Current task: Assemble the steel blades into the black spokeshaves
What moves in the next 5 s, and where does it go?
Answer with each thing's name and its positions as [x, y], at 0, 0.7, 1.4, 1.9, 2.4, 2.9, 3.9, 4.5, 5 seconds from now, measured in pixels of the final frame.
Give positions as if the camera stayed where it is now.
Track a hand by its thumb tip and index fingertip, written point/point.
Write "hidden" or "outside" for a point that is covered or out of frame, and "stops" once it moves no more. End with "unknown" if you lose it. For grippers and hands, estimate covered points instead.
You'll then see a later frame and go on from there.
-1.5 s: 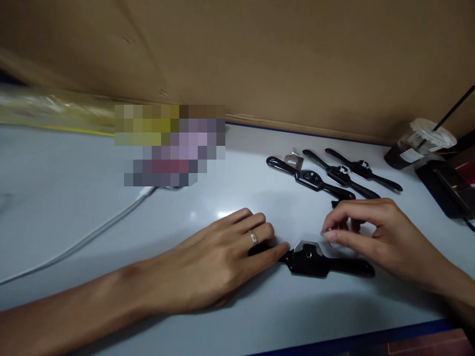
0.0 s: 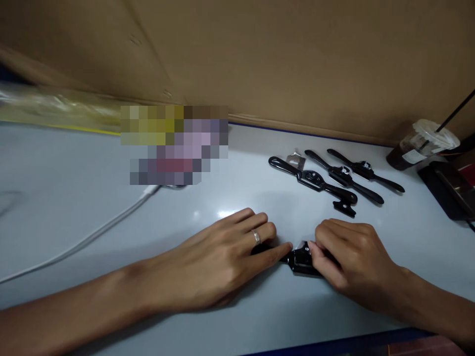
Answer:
left hand: [261, 251]/[293, 248] [260, 251]/[292, 247] [260, 252]/[292, 247] [261, 252]/[292, 246] [259, 250]/[292, 246] [260, 251]/[292, 247] [271, 253]/[297, 236] [268, 254]/[294, 240] [270, 255]/[295, 241]
right hand: [316, 239]/[321, 261] [311, 242]/[318, 261] [309, 250]/[304, 260] [307, 248]/[304, 252] [316, 246]/[326, 266] [309, 251]/[320, 274] [322, 241]/[308, 251] [334, 248]/[311, 256] [330, 248]/[315, 262]

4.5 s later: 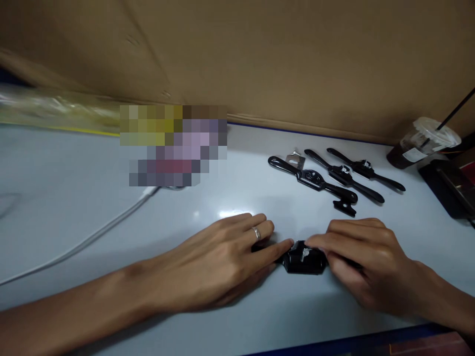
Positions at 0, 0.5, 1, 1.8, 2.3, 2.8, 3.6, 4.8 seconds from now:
left hand: [268, 254]/[294, 240] [270, 255]/[295, 240] [270, 254]/[295, 241] [267, 252]/[291, 241] [268, 252]/[290, 240] [268, 249]/[296, 237] [252, 255]/[297, 239] [262, 247]/[296, 237]
right hand: [335, 247]/[311, 255] [330, 247]/[315, 261] [329, 253]/[315, 273] [325, 240]/[318, 251] [324, 237]/[313, 244] [314, 247]/[299, 243] [301, 255]/[317, 266] [346, 200]/[354, 194]

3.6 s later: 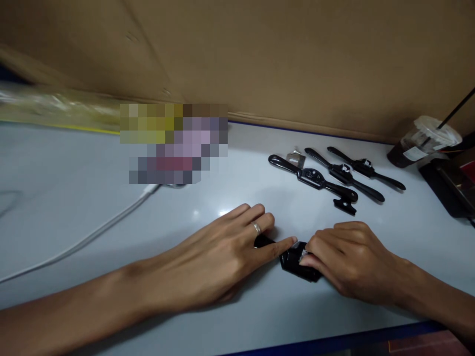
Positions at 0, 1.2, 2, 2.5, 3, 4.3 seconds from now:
black spokeshave: [301, 263] [304, 256] [306, 255] [306, 256] [336, 181] [341, 186]
silver wing screw: [304, 253] [306, 246] [307, 246] [310, 251] [344, 180] [344, 182]
black spokeshave: [312, 178] [312, 178] [270, 200] stops
black cap plate: [345, 206] [343, 205] [319, 226] [323, 227] stops
left hand: [253, 252]/[298, 237] [263, 245]/[296, 235] [256, 245]/[295, 236] [262, 244]/[289, 233] unknown
right hand: [302, 253]/[317, 264] [346, 199]/[355, 193] [321, 269]/[326, 256] [344, 264]/[334, 267] [348, 200]/[354, 205] [288, 163]/[286, 157]

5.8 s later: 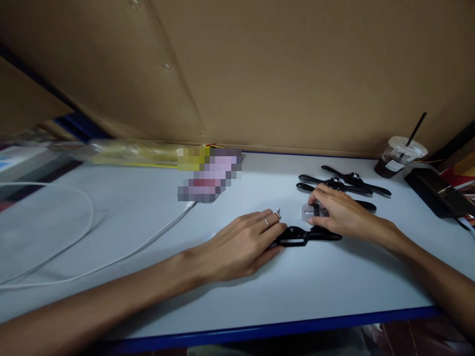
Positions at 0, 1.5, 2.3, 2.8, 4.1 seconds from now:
slotted steel blade: [309, 213] [293, 235] [295, 236] stops
black cap plate: hidden hidden [320, 221] [293, 239] [295, 240]
silver wing screw: [278, 213] [278, 213] [278, 213] [278, 213] [310, 214]
left hand: [281, 242]/[284, 235] [275, 243]/[277, 242] [277, 244]/[277, 243] [277, 245]/[275, 244] [264, 222]/[279, 222]
right hand: [310, 218]/[308, 208] [296, 227]/[296, 239] [323, 221]/[327, 225] [296, 236]/[302, 245] [307, 216]/[310, 214]

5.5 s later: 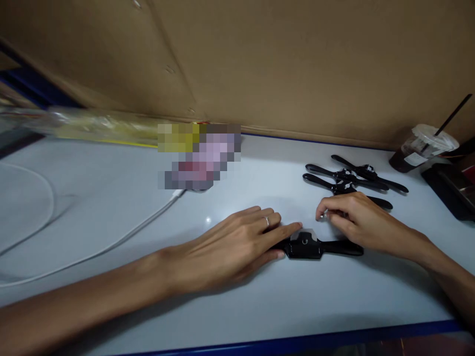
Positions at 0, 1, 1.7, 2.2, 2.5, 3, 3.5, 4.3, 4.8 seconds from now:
silver wing screw: [324, 215] [309, 240] [305, 236] [302, 234] [303, 233] [299, 237] stops
left hand: [283, 246]/[302, 229] [282, 241]/[283, 243] [276, 239]/[282, 247] [277, 240]/[283, 245] [279, 240]/[282, 248] [272, 241]/[282, 246] [272, 239]/[279, 249] [270, 240]/[278, 251] [275, 241]/[280, 250]
right hand: [332, 214]/[317, 224] [303, 237]/[305, 246] [303, 233]/[306, 241] [308, 227]/[314, 241] [311, 226]/[313, 242] [325, 233]/[301, 241] [311, 244]/[299, 241] [307, 235]/[318, 255] [307, 238]/[313, 253]

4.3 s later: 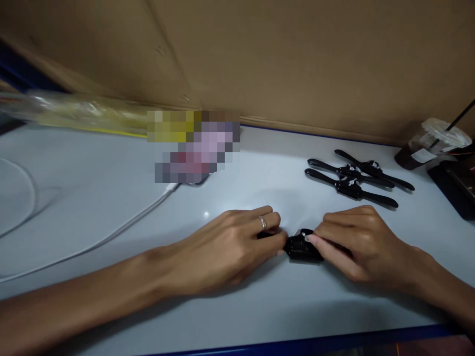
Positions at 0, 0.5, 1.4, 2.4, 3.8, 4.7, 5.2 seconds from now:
left hand: [270, 239]/[278, 250] [276, 240]/[281, 249] [277, 244]/[289, 240] [277, 244]/[295, 230] [277, 242]/[287, 238] [270, 240]/[290, 238] [279, 245]/[284, 239]
right hand: [311, 235]/[321, 255] [309, 238]/[315, 253] [326, 252]/[320, 241] [330, 251]/[318, 243] [319, 236]/[304, 241] [308, 247]/[299, 239] [331, 248]/[315, 242]

